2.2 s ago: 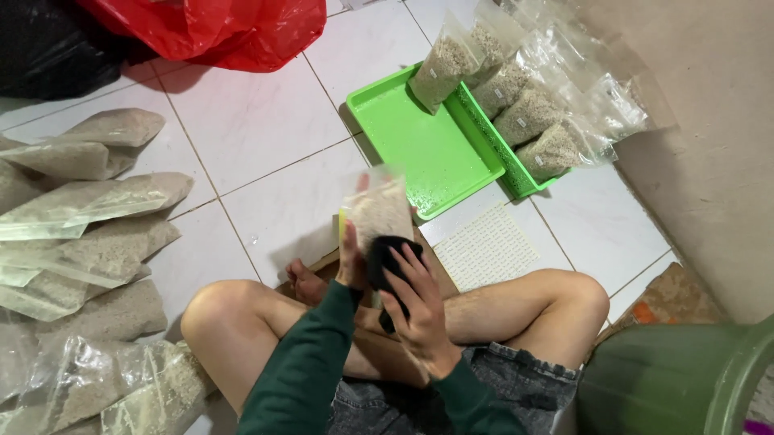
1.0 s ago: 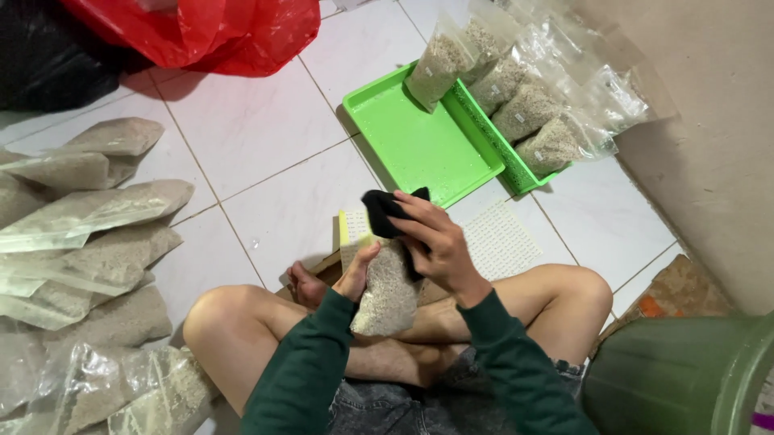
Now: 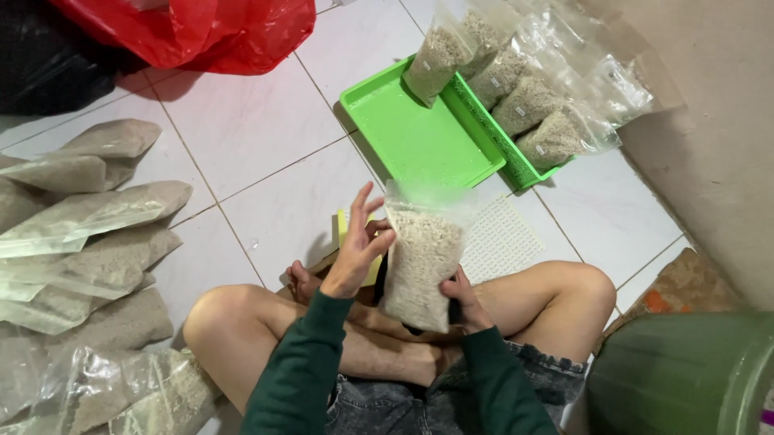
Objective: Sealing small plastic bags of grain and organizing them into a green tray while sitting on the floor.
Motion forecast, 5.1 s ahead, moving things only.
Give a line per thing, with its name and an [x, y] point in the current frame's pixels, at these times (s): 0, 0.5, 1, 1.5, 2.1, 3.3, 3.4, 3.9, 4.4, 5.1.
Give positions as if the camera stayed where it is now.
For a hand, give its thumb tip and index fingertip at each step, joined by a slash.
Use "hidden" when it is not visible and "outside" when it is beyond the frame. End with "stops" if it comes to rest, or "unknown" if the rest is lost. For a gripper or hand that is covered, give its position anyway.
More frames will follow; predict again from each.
clear zip bag of grain: [422, 260] [371, 246] [380, 276] [386, 269] [369, 225] [372, 249] [387, 256] [386, 229] [448, 218] [443, 199]
black cloth: [385, 280] [440, 250] [369, 221] [450, 244] [394, 264] [425, 260] [417, 228] [405, 308] [411, 323] [411, 323]
left hand: [394, 234]/[375, 188] [358, 209]/[383, 191] [351, 222]/[387, 217] [378, 238]/[379, 201] [340, 210]/[354, 193] [322, 214]/[332, 178] [334, 216]/[347, 183] [320, 203]/[327, 168] [397, 201]/[404, 166] [419, 217]/[401, 187]
right hand: [437, 283]/[440, 252] [416, 263]/[432, 250] [360, 220]/[354, 210] [451, 230]/[450, 224] [383, 287]/[383, 278] [435, 251]/[431, 254] [433, 214]/[429, 211] [405, 317]/[405, 310] [425, 263]/[425, 224] [422, 232]/[439, 217]

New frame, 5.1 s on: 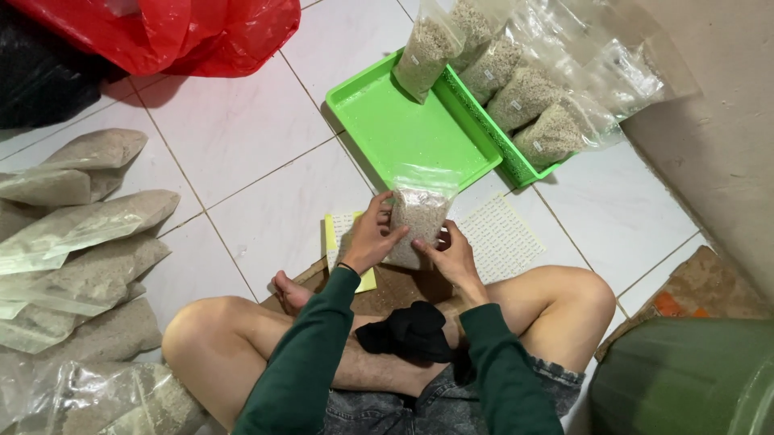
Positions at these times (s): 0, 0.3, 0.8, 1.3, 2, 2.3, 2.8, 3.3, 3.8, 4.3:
clear zip bag of grain: [418, 220] [418, 218] [399, 216] stops
yellow label sheet: [342, 242] [342, 242] [342, 242] [349, 246] [381, 248] [377, 248] [372, 251] [375, 249] [322, 241] [339, 235]
small white sticker: hidden hidden hidden hidden hidden hidden hidden hidden [346, 222] [388, 239]
left hand: [409, 226]/[391, 193] [406, 222]/[383, 194] [321, 239]/[307, 230] [329, 246]/[319, 215] [378, 246]/[378, 239] [376, 244]/[374, 241] [373, 244]/[372, 245] [369, 237]/[367, 237] [341, 224]/[340, 222] [385, 244]/[383, 240]
right hand: [414, 240]/[434, 222] [413, 236]/[442, 217] [442, 228]/[458, 218] [422, 247]/[426, 234] [397, 248]/[393, 247] [389, 249]/[383, 249] [385, 252]/[378, 257] [388, 245]/[382, 247] [349, 263]/[356, 244] [398, 243]/[392, 241]

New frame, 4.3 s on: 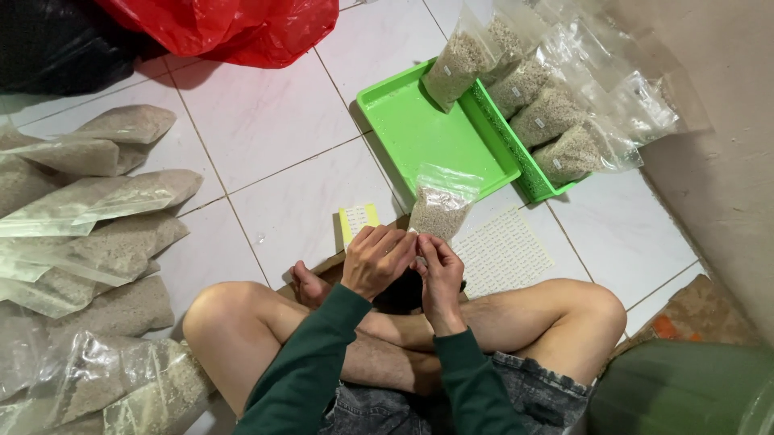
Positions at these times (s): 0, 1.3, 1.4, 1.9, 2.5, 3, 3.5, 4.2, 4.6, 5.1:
clear zip bag of grain: [440, 208] [440, 208] [452, 209] [449, 208] [448, 209] [445, 210] [442, 213] [438, 217] [443, 217] [483, 147]
small white sticker: [415, 233] [440, 224] [441, 226] [442, 226] [443, 226] [441, 224] [441, 224] [439, 222] [444, 225] [480, 161]
left hand: [413, 238]/[412, 234] [422, 225]/[404, 197] [425, 220]/[407, 194] [437, 221]/[413, 195] [438, 223]/[414, 195] [438, 221]/[413, 196] [436, 220]/[410, 196] [416, 221]/[404, 205] [420, 264]/[413, 211] [416, 221]/[401, 179]
right hand: [423, 239]/[417, 236] [447, 229]/[446, 230] [448, 229]/[446, 230] [448, 229]/[446, 230] [455, 226]/[463, 223] [444, 224]/[472, 212] [455, 223]/[480, 212] [461, 232]/[463, 236] [425, 253]/[464, 229] [450, 176]/[494, 158]

